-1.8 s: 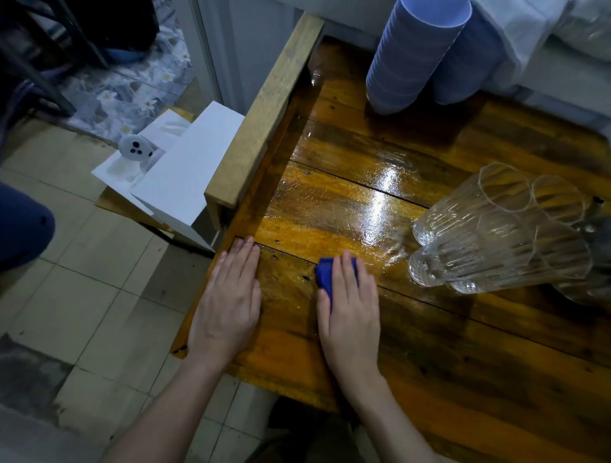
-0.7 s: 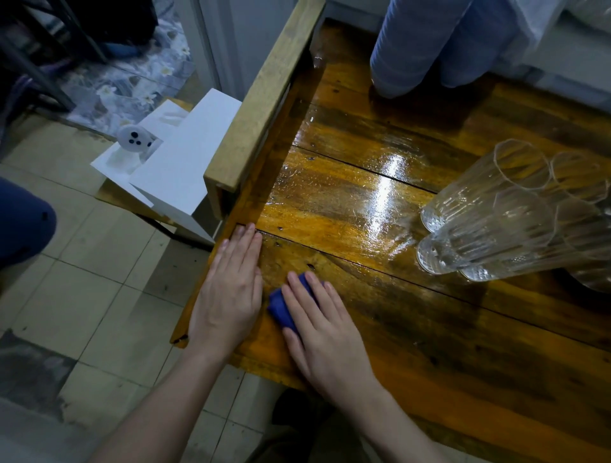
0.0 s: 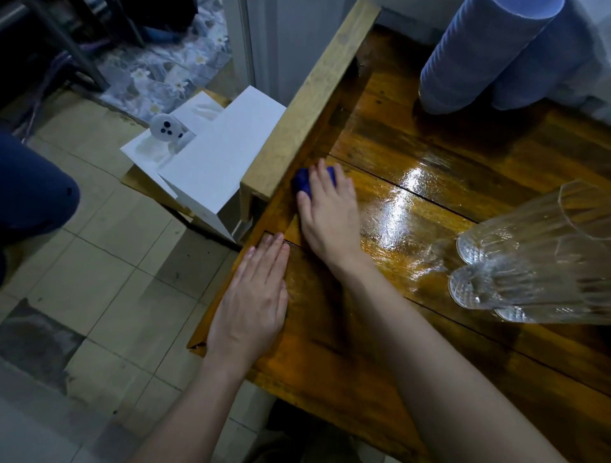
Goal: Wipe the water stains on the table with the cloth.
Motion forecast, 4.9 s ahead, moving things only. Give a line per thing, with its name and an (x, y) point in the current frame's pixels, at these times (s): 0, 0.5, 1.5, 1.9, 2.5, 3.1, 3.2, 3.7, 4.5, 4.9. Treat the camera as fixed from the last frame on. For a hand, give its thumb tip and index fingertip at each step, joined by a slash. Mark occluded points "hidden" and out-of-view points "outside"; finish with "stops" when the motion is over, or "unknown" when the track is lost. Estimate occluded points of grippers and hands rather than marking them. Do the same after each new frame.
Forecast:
folded blue cloth: (307, 182) (346, 228) (380, 291) (387, 205) (299, 212) (338, 173) (307, 164) (357, 274) (301, 277) (399, 314)
left hand: (281, 280)/(283, 243) (282, 279)/(283, 243) (281, 277)/(281, 241) (283, 277)/(283, 240) (280, 277)/(274, 240) stops
right hand: (303, 192)/(314, 169) (347, 235)/(356, 206) (376, 300)/(388, 267) (379, 207)/(399, 189) (298, 231)/(305, 202) (332, 177)/(344, 158) (307, 172)/(317, 153) (352, 285)/(366, 253) (301, 303)/(311, 264) (393, 321)/(410, 287)

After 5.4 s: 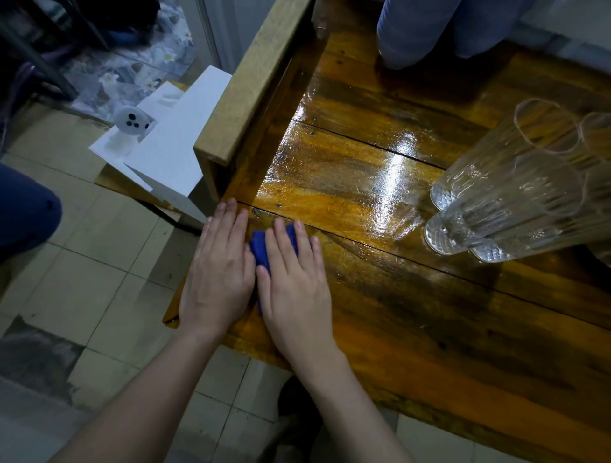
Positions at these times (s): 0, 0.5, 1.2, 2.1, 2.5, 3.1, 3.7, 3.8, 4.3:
folded blue cloth: (265, 247) (390, 272) (319, 301) (298, 303) (462, 335) (392, 315) (559, 328) (535, 309) (428, 346)
left hand: (247, 242)/(241, 209) (247, 241)/(240, 207) (246, 242)/(243, 208) (277, 258)/(243, 209) (280, 256)/(260, 218) (376, 313)/(385, 276) stops
right hand: (262, 264)/(272, 228) (382, 282)/(395, 250) (323, 324)/(324, 279) (301, 331)/(310, 286) (458, 352)/(470, 314) (389, 341)/(399, 299) (550, 333)/(566, 308) (525, 319)/(544, 296) (433, 371)/(439, 327)

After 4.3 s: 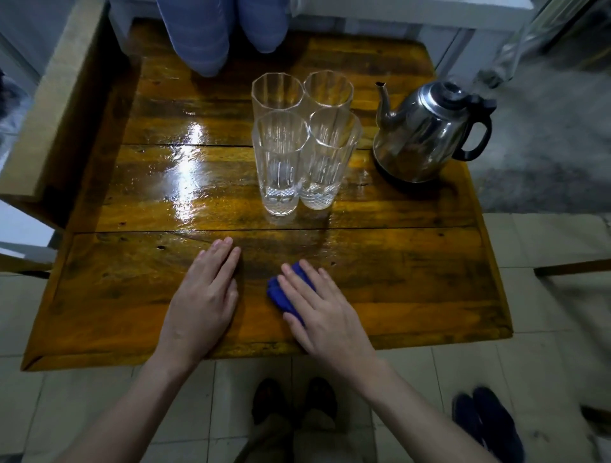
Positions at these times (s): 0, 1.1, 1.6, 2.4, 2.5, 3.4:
folded blue cloth: (284, 291) (356, 229) (386, 218) (437, 254) (441, 236) (428, 265)
left hand: (231, 281)/(234, 250) (316, 264)/(309, 235) (316, 263)/(309, 234) (315, 263)/(310, 234) (314, 261)/(308, 234) (316, 269)/(310, 239)
right hand: (292, 310)/(291, 273) (358, 243)/(357, 214) (384, 228)/(386, 204) (436, 260)/(440, 234) (441, 242)/(446, 221) (427, 278)/(429, 248)

